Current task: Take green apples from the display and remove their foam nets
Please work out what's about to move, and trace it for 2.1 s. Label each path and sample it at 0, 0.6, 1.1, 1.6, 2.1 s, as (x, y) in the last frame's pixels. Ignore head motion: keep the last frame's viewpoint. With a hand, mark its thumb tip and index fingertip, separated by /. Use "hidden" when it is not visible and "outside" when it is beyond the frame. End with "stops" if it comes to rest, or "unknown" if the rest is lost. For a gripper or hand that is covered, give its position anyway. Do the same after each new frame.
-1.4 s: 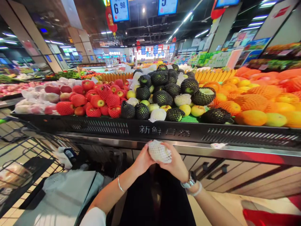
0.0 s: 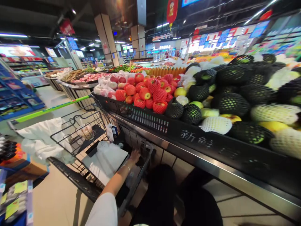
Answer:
black foam net: hidden (182, 155) (187, 167) (207, 182) (204, 173)

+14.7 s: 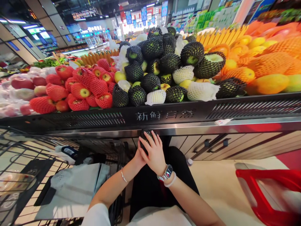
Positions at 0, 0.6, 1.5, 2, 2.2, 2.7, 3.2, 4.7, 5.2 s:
black foam net: (147, 137) (146, 148) (160, 147) (157, 157) (157, 160) (157, 160) (150, 166) hidden (141, 148)
green apple: (147, 137) (147, 148) (160, 147) (157, 157) (157, 159) (157, 160) (151, 166) hidden hidden
left hand: (141, 139)/(150, 138) (140, 135)/(150, 138) (160, 157)/(155, 139) (158, 158)/(162, 142) (161, 157)/(166, 149) (163, 165)/(168, 152) (157, 154)/(164, 156) unknown
right hand: (141, 147)/(139, 138) (146, 143)/(143, 137) (168, 141)/(159, 139) (159, 148)/(153, 148) (159, 148)/(153, 149) (156, 149)/(149, 151) unknown

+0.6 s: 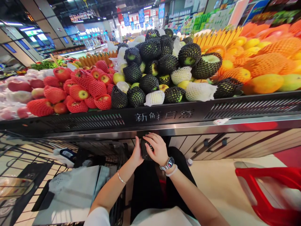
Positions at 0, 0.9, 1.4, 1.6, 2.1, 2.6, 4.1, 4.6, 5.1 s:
black foam net: (146, 149) (160, 148) (157, 158) (157, 161) (157, 161) (151, 168) hidden (141, 149) (146, 147)
green apple: (147, 149) (160, 147) (157, 158) (157, 160) (157, 161) (151, 167) hidden hidden (146, 146)
left hand: (139, 136)/(149, 139) (160, 158)/(155, 139) (158, 159)/(162, 143) (161, 158)/(166, 149) (163, 166)/(168, 152) (157, 154)/(164, 157) unknown
right hand: (146, 144)/(142, 138) (168, 142)/(158, 140) (159, 148)/(153, 149) (158, 149)/(153, 150) (156, 150)/(149, 152) unknown

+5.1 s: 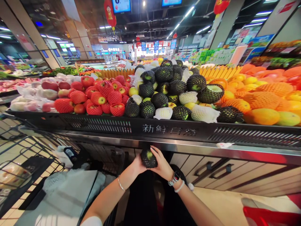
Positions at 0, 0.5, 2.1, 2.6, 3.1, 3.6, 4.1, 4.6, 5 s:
black foam net: (149, 158) (179, 120) (178, 98) stops
green apple: (149, 156) (179, 120) (178, 98) stops
empty white foam net: hidden hidden (112, 173) (149, 141) (155, 139) (153, 143) (151, 140) (153, 147) (156, 142)
left hand: (147, 151)/(149, 152) (142, 142)/(152, 142) (120, 161)/(118, 160) (140, 135)/(139, 137) (141, 140)/(139, 140) (148, 143)/(148, 141) (139, 139)/(136, 134) (147, 141)/(147, 141) (150, 147)/(145, 144)
right hand: (148, 167)/(149, 148) (170, 127)/(187, 113) (190, 96)/(189, 90) (157, 139)/(154, 132) (158, 139)/(158, 135) (158, 142)/(160, 140) (157, 146)/(157, 145) (153, 153)/(153, 146) (169, 141)/(168, 139)

